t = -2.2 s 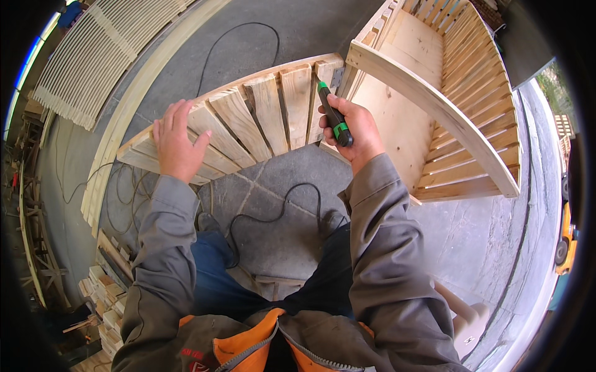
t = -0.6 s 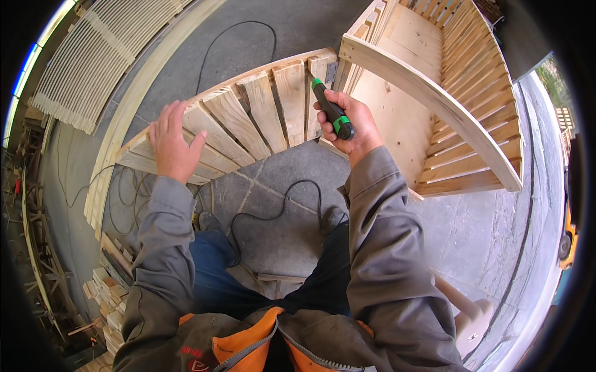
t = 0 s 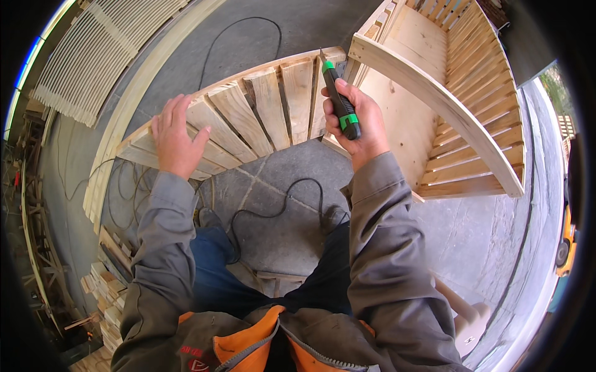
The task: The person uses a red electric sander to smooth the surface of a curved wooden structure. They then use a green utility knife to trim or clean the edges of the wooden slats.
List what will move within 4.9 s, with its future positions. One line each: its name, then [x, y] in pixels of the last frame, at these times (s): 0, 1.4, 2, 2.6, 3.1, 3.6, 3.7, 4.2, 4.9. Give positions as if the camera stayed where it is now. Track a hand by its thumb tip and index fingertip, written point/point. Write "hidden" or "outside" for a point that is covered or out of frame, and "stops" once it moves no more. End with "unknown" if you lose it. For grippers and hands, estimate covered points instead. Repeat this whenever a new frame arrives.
green and black utility knife: [340, 100] [338, 104] [346, 104] [342, 99] [351, 98] [332, 110] [333, 105] [339, 109] [349, 105]
right hand: [345, 79]/[331, 91] [338, 87]/[330, 101] [347, 85]/[333, 100] [341, 82]/[332, 97] [354, 77]/[338, 92] [328, 92]/[325, 108] [329, 89]/[326, 104] [335, 92]/[330, 107] [346, 89]/[332, 102]

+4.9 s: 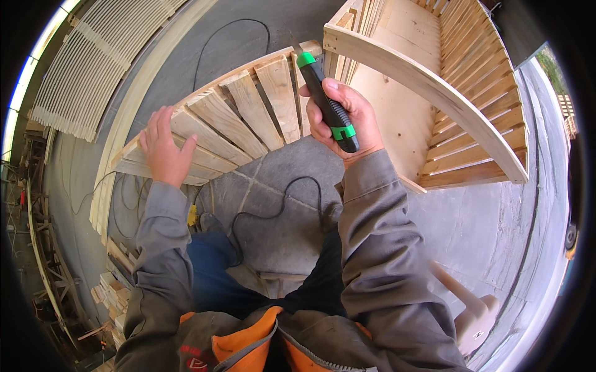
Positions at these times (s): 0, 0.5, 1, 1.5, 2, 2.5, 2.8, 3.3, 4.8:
green and black utility knife: [326, 100] [311, 129] [305, 129] [307, 125] [305, 121] [306, 120] [305, 120] [306, 133] [303, 125]
right hand: [321, 84]/[309, 99] [305, 116]/[307, 128] [300, 124]/[312, 125] [309, 125]/[316, 120] [305, 122]/[308, 120] [303, 119]/[309, 113] [303, 119]/[309, 114] [306, 131]/[310, 130] [301, 123]/[307, 122]

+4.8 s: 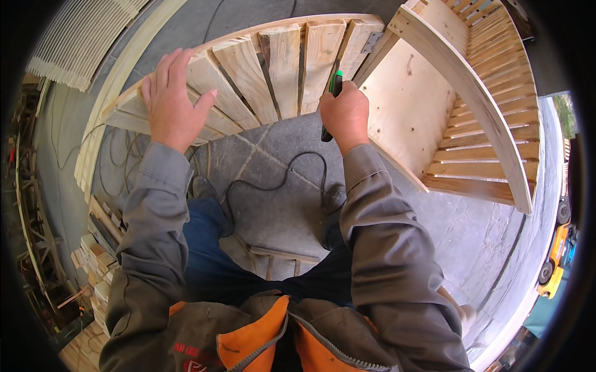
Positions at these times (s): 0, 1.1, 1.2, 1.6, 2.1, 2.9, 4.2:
green and black utility knife: [333, 99] [329, 103] [325, 124] [330, 123] [324, 147] [290, 169] [271, 143]
hinged slatted wooden gate panel: [247, 79] [244, 79] [245, 77] [247, 76] [210, 99] [218, 104] [229, 95]
left hand: [208, 90]/[191, 52] [207, 90]/[189, 52] [211, 90]/[193, 51] [207, 92]/[190, 54] [179, 99]/[156, 67] [131, 132]/[115, 116] [129, 137]/[108, 118]
right hand: [332, 96]/[337, 97] [328, 104]/[331, 103] [329, 117]/[332, 117] [329, 120]/[335, 119] [320, 145]/[326, 143] [288, 172]/[292, 167] [271, 151]/[275, 145]

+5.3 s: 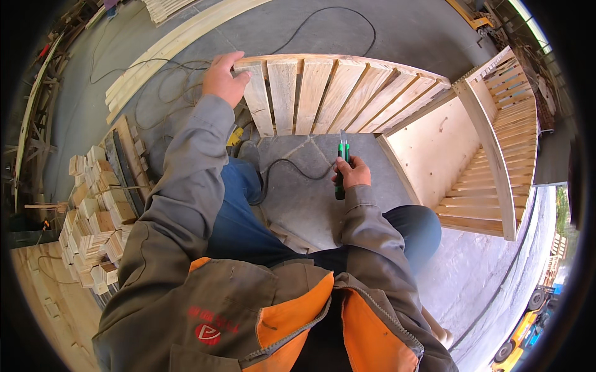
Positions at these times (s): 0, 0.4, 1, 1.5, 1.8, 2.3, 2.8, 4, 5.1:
green and black utility knife: [342, 165] [344, 160] [401, 140] [384, 123] [370, 108] [364, 104] [365, 104] [371, 104] [412, 104]
left hand: [247, 74]/[240, 56] [244, 86]/[233, 69] [238, 96]/[234, 84] [236, 93]/[231, 82] [236, 93]/[231, 82] [235, 93]/[230, 81] [234, 96]/[230, 84] [232, 95]/[227, 83] [226, 86]/[220, 78]
right hand: [338, 158]/[340, 159] [341, 157]/[344, 156] [394, 138]/[397, 136] [370, 124]/[380, 125] [367, 105]/[360, 118] [362, 100]/[354, 114] [362, 100]/[360, 112] [368, 103]/[371, 111] [407, 101]/[404, 113]

